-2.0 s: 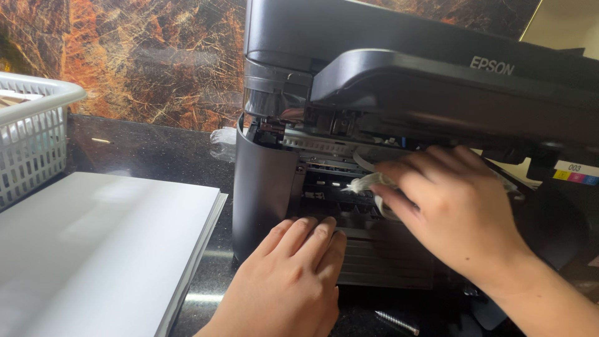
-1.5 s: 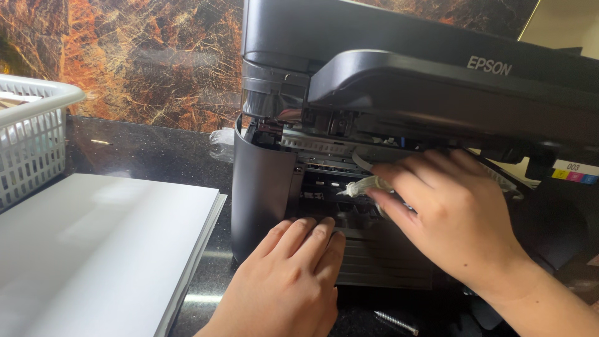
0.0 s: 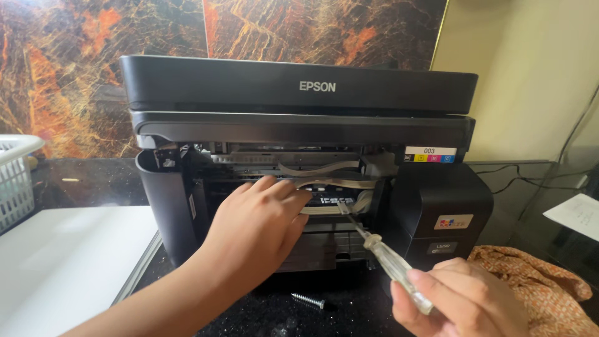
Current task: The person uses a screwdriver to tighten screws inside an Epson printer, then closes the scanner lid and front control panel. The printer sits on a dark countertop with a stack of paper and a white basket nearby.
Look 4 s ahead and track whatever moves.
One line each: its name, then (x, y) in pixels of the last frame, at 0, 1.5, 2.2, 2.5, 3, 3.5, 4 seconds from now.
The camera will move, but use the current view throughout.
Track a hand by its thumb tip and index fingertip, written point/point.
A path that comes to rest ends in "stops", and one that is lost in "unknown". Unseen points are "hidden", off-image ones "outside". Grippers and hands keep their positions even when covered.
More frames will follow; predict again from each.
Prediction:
clear-handled screwdriver: (386, 256) (312, 330) outside stops
black Epson scanner lid: (304, 88) (304, 88) (304, 88) (304, 88) (304, 88) (304, 88) (321, 85)
left hand: (301, 220)/(304, 199) (262, 229)/(263, 217) (222, 251)/(230, 226) (188, 265)/(180, 226) (195, 263)/(175, 269) (135, 166)/(35, 59) (165, 138)/(124, 8)
right hand: (393, 287)/(424, 270) (344, 333)/(353, 324) (372, 294)/(380, 270) (362, 276)/(366, 245) (347, 277)/(350, 243) (488, 166)/(572, 86) (453, 131)/(455, 37)

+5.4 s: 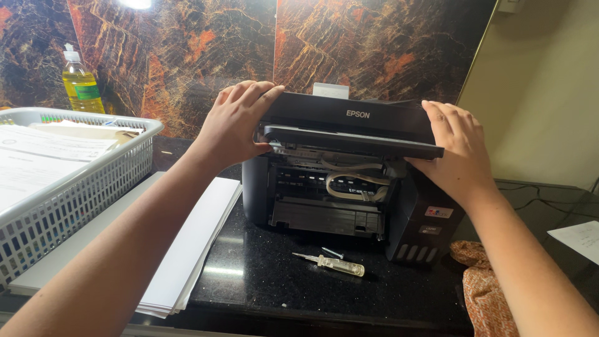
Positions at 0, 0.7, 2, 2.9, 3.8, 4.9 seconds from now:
left hand: (271, 152)/(279, 86) (271, 149)/(280, 87) (269, 147)/(280, 88) (270, 153)/(279, 93) (277, 157)/(278, 94) (272, 161)/(280, 102)
right hand: (402, 157)/(425, 101) (403, 155)/(427, 101) (402, 155)/(425, 101) (396, 158)/(424, 105) (391, 155)/(424, 106) (395, 167)/(427, 111)

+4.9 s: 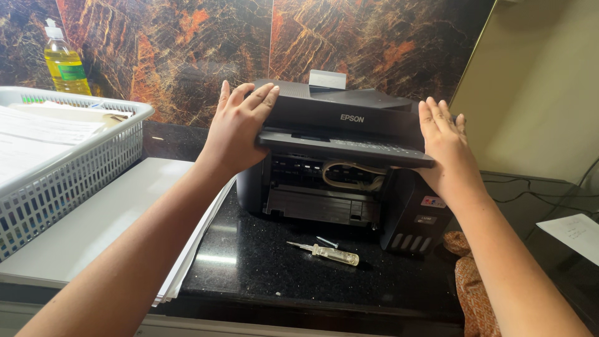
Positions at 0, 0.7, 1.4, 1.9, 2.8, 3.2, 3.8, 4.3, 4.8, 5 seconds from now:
black printer front cover flap: (322, 205) (322, 205) (322, 205) (322, 205) (318, 208) (314, 208) (318, 187) (318, 182) (319, 182) (323, 182)
left hand: (266, 149)/(275, 87) (263, 158)/(272, 92) (265, 167)/(269, 105) (266, 182)/(248, 149) (268, 205)/(257, 208) (270, 203)/(264, 206) (270, 186)/(268, 180) (275, 171)/(264, 169) (281, 196)/(279, 177) (300, 201)/(295, 177)
right hand: (390, 158)/(425, 102) (400, 159)/(425, 105) (400, 183)/(421, 131) (408, 205)/(422, 185) (352, 229)/(357, 213) (353, 229)/(358, 207) (360, 195)/(363, 186) (361, 185)/(366, 177) (356, 197)/(353, 177) (353, 203)/(350, 180)

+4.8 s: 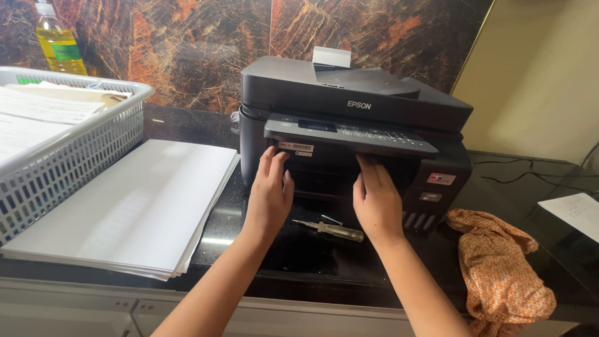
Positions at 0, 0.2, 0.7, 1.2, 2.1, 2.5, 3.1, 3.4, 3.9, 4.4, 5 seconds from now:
black printer front cover flap: (326, 159) (329, 160) (336, 160) (337, 160) (332, 161) (328, 164) (328, 157) (321, 185) stops
left hand: (287, 173)/(285, 155) (306, 178)/(302, 154) (327, 188)/(315, 153) (325, 186)/(315, 152) (318, 186)/(313, 152) (310, 182)/(306, 152) (264, 150)/(267, 142) (279, 84)/(268, 59) (267, 99)/(247, 60) (266, 96)/(250, 63) (264, 98)/(248, 66)
right hand: (361, 174)/(359, 155) (358, 180)/(356, 157) (353, 183)/(356, 156) (359, 179)/(362, 156) (364, 178)/(359, 167) (356, 160)/(350, 154) (358, 150)/(351, 148) (426, 182)/(415, 175) (451, 122)/(459, 98) (449, 118)/(457, 100) (449, 122)/(457, 103)

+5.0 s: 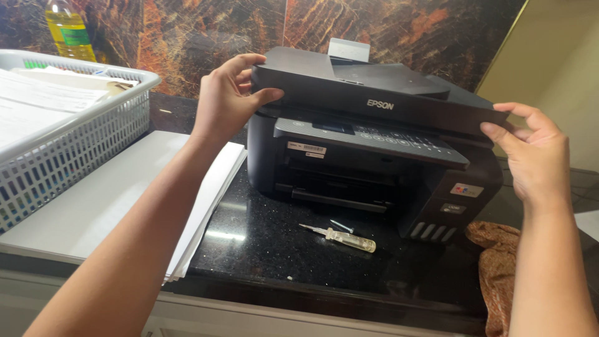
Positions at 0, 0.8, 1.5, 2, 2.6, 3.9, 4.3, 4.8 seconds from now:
black Epson scanner lid: (379, 94) (380, 91) (378, 95) (378, 95) (373, 104) stops
left hand: (279, 94)/(264, 58) (280, 94)/(265, 59) (265, 124)/(259, 59) (281, 137)/(272, 70) (283, 138)/(278, 75) (281, 132)/(275, 80) (280, 141)/(273, 83) (278, 196)/(266, 186)
right hand: (485, 127)/(496, 106) (487, 126)/(497, 107) (494, 168)/(510, 161) (381, 172)/(385, 159) (416, 157)/(484, 121) (419, 156)/(463, 121) (415, 165)/(466, 121) (381, 232)/(380, 222)

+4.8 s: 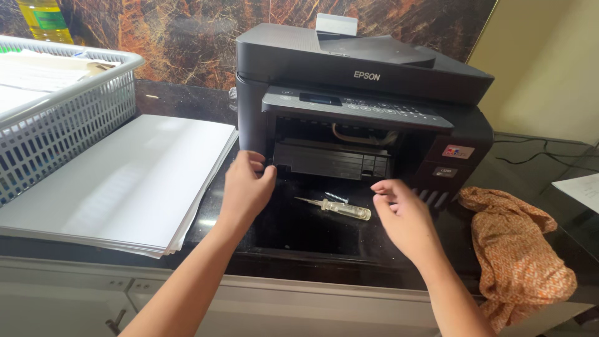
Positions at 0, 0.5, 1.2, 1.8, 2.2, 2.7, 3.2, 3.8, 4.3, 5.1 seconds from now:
black printer front cover flap: (330, 162) (335, 151) (342, 130) (341, 131) (338, 133) (336, 132) (337, 131) (346, 132) (345, 132) (341, 126)
left hand: (271, 165)/(259, 156) (278, 148)/(270, 145) (328, 158)/(327, 124) (327, 158)/(328, 123) (319, 165)/(329, 129) (315, 159)/(317, 124) (294, 153)/(284, 118) (294, 154)/(287, 119) (288, 154)/(286, 119) (262, 93)/(254, 79)
right hand: (377, 196)/(376, 187) (371, 187)/(367, 174) (361, 158)/(362, 122) (357, 155)/(354, 126) (376, 150)/(361, 135) (359, 153)/(353, 124) (360, 153)/(353, 125) (392, 161)/(396, 139) (394, 162)/(393, 142) (419, 127)/(422, 105)

